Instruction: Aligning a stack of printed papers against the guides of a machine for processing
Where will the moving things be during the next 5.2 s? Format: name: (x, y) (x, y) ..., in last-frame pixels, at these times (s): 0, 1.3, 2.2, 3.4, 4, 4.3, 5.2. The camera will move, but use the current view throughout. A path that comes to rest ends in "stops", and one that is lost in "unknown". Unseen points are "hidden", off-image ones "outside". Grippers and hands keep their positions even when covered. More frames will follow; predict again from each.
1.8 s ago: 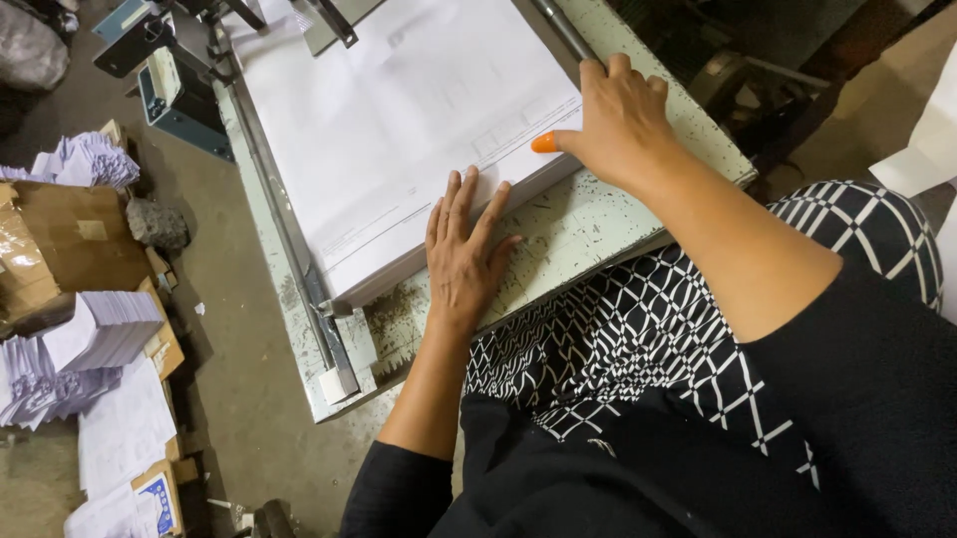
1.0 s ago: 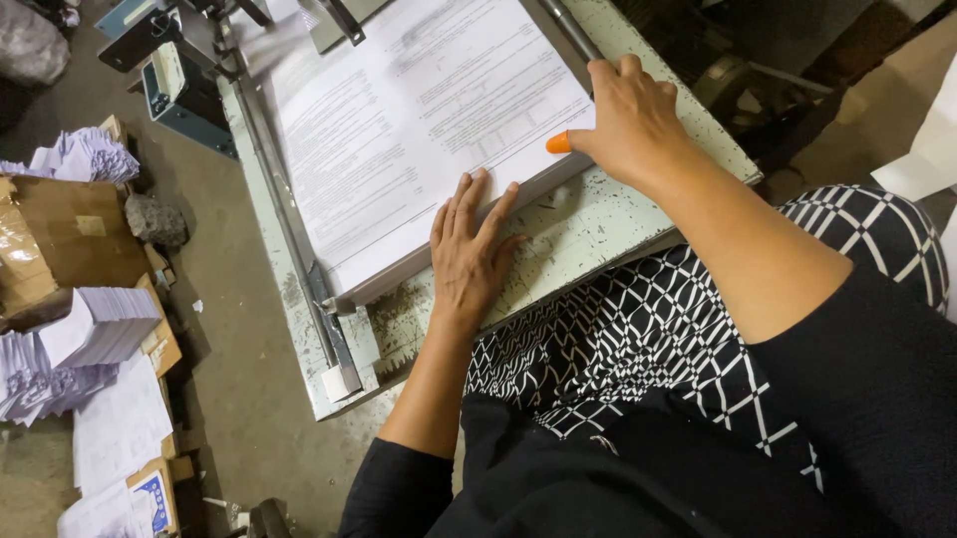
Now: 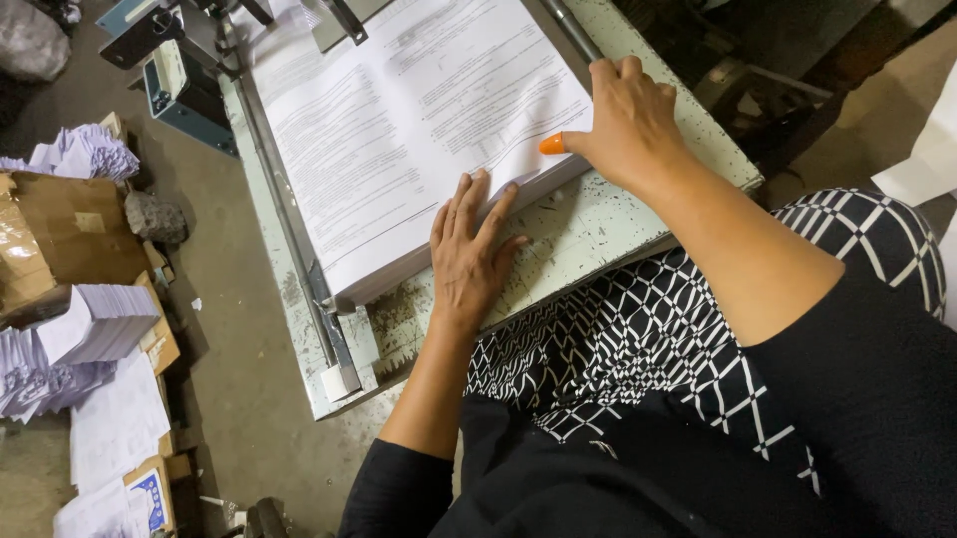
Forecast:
stack of printed papers: (413, 138) (411, 137) (414, 134) (395, 119) (410, 127) (404, 131) (410, 135)

